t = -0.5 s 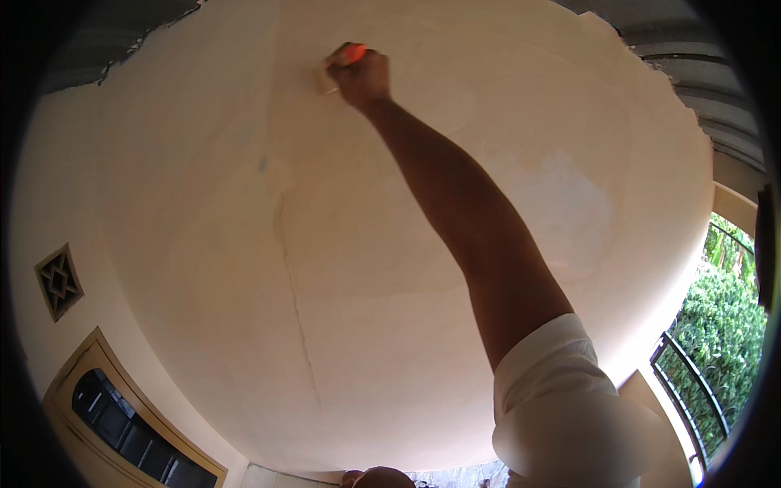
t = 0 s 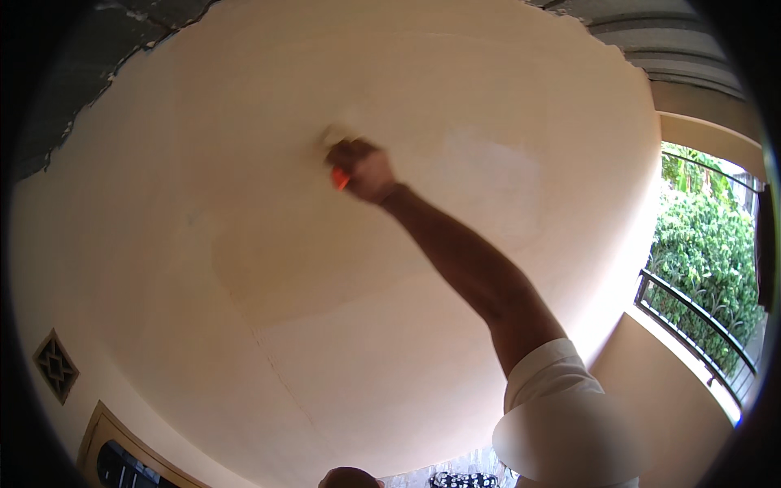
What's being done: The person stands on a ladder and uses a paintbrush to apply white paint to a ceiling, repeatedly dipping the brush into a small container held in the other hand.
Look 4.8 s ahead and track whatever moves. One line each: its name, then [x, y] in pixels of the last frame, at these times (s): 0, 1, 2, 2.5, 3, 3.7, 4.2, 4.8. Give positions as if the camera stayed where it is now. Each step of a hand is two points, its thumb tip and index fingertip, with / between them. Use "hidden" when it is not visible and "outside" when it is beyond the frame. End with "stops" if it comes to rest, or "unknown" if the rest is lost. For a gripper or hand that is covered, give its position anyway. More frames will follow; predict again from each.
paintbrush with orange-tipped handle: [337, 154] [546, 472] [506, 486] [495, 483] [497, 486] outside [515, 479] [515, 452]
small cylindrical paint container: [349, 478] [324, 486] outside outside outside outside outside outside
left hand: [327, 485]/[353, 474] outside/[340, 477] outside/[349, 478] outside/[361, 478] outside/[371, 487] outside outside/[389, 487] outside/[395, 485]
right hand: [339, 167]/[331, 162] [558, 467]/[557, 470] [524, 482]/[515, 484] [511, 480]/[503, 482] [512, 484]/[506, 485] outside [529, 476]/[523, 478] [522, 452]/[523, 451]

